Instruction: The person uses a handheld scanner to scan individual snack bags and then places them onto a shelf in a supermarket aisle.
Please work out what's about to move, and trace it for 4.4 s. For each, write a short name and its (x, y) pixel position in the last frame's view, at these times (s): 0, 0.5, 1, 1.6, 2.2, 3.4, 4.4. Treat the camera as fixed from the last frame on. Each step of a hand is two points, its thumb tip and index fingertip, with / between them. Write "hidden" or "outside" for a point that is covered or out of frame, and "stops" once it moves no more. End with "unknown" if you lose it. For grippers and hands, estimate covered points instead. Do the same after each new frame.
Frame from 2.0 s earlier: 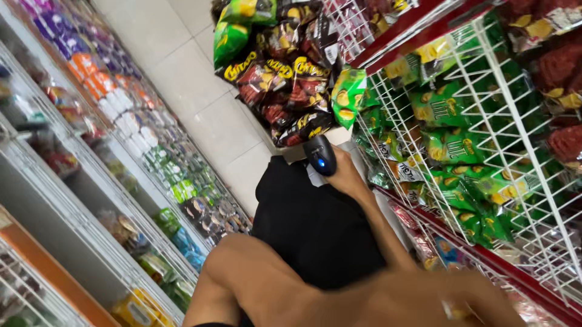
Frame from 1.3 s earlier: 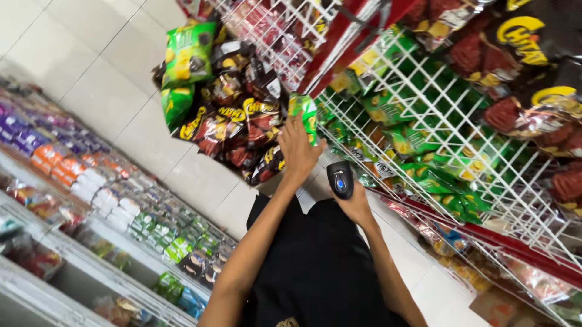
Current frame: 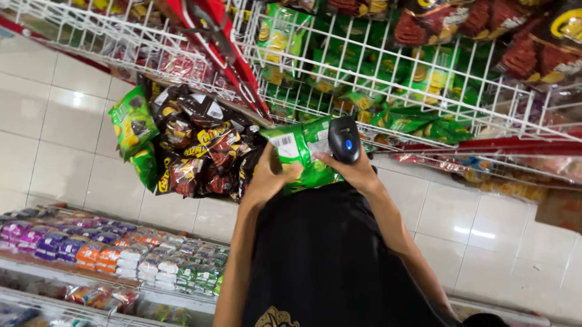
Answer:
black handheld barcode scanner: (345, 140) (349, 181) (405, 179) (378, 142) (346, 159) (371, 160) (341, 160)
green Chitato Lite chip bag: (305, 154) (318, 153) (349, 148) (342, 141) (288, 102) (263, 56) (279, 52)
left hand: (303, 168)/(287, 136) (318, 146)/(310, 136) (339, 162)/(338, 145) (330, 166)/(321, 142) (298, 106)/(277, 94) (255, 78)/(237, 82) (286, 60)/(265, 43)
right hand: (320, 157)/(329, 143) (331, 193)/(337, 198) (387, 176)/(379, 177) (347, 155)/(362, 149) (337, 164)/(337, 132) (380, 167)/(373, 156) (344, 170)/(341, 155)

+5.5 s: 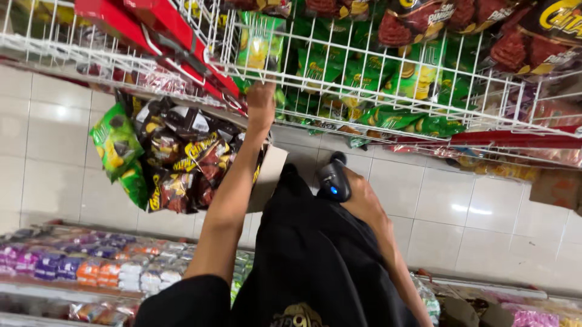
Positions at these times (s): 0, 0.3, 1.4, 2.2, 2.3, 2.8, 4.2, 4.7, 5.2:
black handheld barcode scanner: (334, 183) (335, 174) (207, 181) (214, 193) (249, 186) (411, 241) (476, 292) (358, 148) (358, 141)
green Chitato Lite chip bag: (259, 95) (247, 95) (249, 101) stops
green Chitato Lite chip bag: (115, 141) (115, 141) (115, 141) (98, 150) (169, 148) (339, 197) (385, 263) (319, 153) (297, 111)
left hand: (269, 95)/(270, 81) (262, 95)/(262, 88) (170, 198)/(173, 194) (101, 174)/(88, 159) (137, 170)/(150, 165) (300, 194)/(301, 195) (379, 281)/(410, 248) (309, 164)/(287, 138) (298, 106)/(283, 93)
right hand: (331, 191)/(334, 177) (334, 186)/(336, 174) (206, 201)/(209, 191) (201, 208)/(208, 200) (227, 197)/(236, 182) (371, 252)/(389, 226) (434, 285)/(459, 267) (333, 158)/(339, 151) (338, 148)/(338, 143)

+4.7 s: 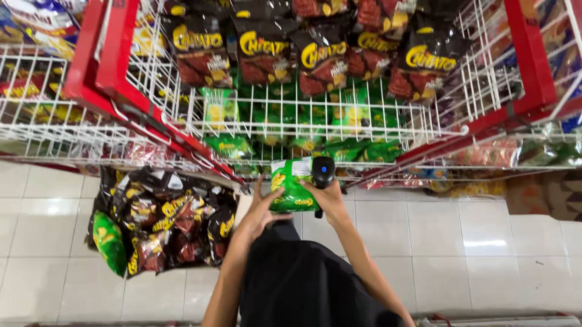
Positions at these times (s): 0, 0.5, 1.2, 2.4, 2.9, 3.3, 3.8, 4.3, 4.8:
black handheld barcode scanner: (323, 173) (324, 169) (356, 182) (305, 265) (182, 259) (122, 263) (144, 223) (234, 226) (270, 308)
green Chitato Lite chip bag: (294, 185) (273, 156) (262, 155) (276, 152) stops
green Chitato Lite chip bag: (109, 243) (109, 243) (109, 243) (109, 243) (109, 243) (85, 250) (48, 246) (166, 244) (210, 276)
left hand: (280, 191)/(262, 175) (271, 150)/(258, 144) (263, 149)/(250, 144) (250, 281)/(249, 274) (156, 264)/(156, 264) (120, 247)/(86, 246) (72, 254)/(55, 244) (140, 241)/(164, 226) (190, 254)/(209, 247)
right hand: (303, 184)/(308, 179) (307, 177)/(308, 174) (341, 190)/(339, 187) (300, 281)/(307, 276) (178, 276)/(186, 270) (115, 283)/(125, 278) (127, 243)/(140, 241) (203, 242)/(220, 228) (241, 289)/(260, 283)

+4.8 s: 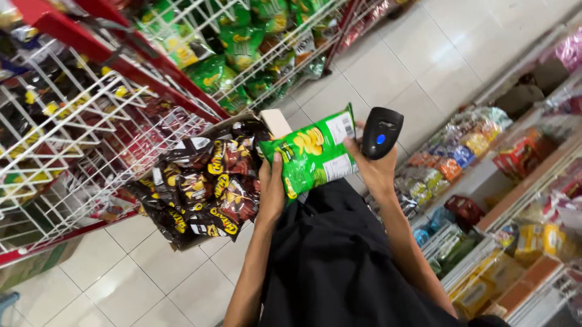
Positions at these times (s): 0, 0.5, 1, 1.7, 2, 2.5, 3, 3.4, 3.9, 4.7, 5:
black handheld barcode scanner: (381, 134) (466, 99) (474, 81) (522, 34) (500, 26) (489, 21) outside outside outside outside (387, 0)
green Chitato Lite chip bag: (311, 152) (347, 109) (396, 56) (439, 49) (465, 54) (420, 35) (452, 22) (391, 21) (332, 8) (311, 28) outside
left hand: (276, 155)/(283, 147) (318, 106)/(320, 105) (381, 26)/(372, 32) (430, 20)/(423, 22) (474, 26)/(457, 28) (449, 35)/(426, 37) (469, 29)/(447, 14) (400, 36)/(383, 12) (334, 24)/(321, 7) (311, 33)/(299, 26) (321, 25)/(297, 12)
right hand: (344, 142)/(355, 127) (439, 103)/(445, 112) (480, 99)/(486, 84) (504, 53)/(508, 37) (490, 57)/(487, 43) (469, 49)/(465, 33) (476, 13)/outside (414, 10)/outside (390, 2)/outside (381, 13)/(380, 13) (378, 16)/(376, 15)

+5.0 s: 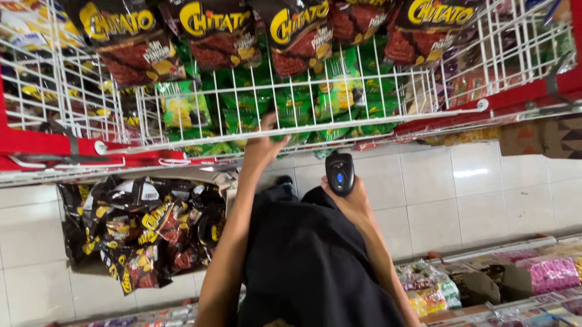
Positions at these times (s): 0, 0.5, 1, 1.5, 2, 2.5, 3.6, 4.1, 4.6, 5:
black handheld barcode scanner: (339, 174) (324, 173) (340, 179) (367, 188) (436, 197) (448, 233) (304, 323) (188, 305) (117, 301) (170, 257)
left hand: (289, 144)/(276, 119) (266, 138)/(259, 142) (272, 145)/(271, 140) (309, 138)/(302, 129) (372, 199)/(370, 187) (433, 248)/(435, 237) outside/(289, 302) (187, 315)/(200, 295) (115, 320)/(91, 302) (159, 264)/(168, 240)
right hand: (323, 182)/(325, 178) (311, 184)/(313, 180) (324, 192)/(325, 187) (352, 201)/(353, 197) (418, 210)/(416, 206) (451, 244)/(448, 247) (338, 289)/(330, 313) (174, 323)/outside (136, 300)/(85, 307) (151, 266)/(129, 265)

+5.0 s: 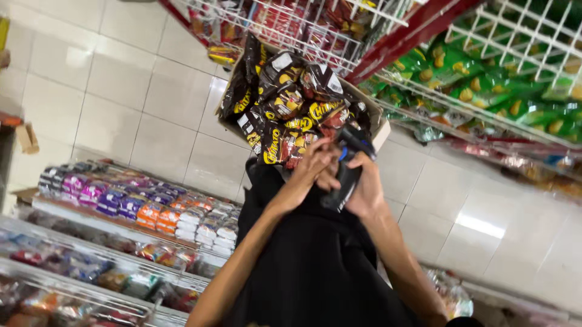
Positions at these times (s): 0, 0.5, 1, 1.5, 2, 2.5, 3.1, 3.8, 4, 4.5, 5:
black handheld barcode scanner: (349, 159) (356, 187) (324, 171) (302, 173) (326, 206) (399, 257) (550, 297) outside outside outside outside
dark brown Chitato chip bag: (286, 147) (275, 136) (280, 160) (265, 153) (314, 141) (370, 179) (512, 242) outside outside outside outside
left hand: (323, 161)/(323, 143) (274, 153)/(283, 122) (270, 149)/(284, 136) (260, 136)/(271, 134) (307, 139)/(309, 130) (371, 167)/(371, 164) (517, 211)/(498, 197) outside outside outside outside
right hand: (355, 159)/(325, 148) (354, 180)/(352, 179) (300, 168)/(309, 164) (283, 160)/(286, 167) (303, 200)/(304, 213) (376, 244)/(376, 246) (526, 277)/(545, 265) outside outside outside outside

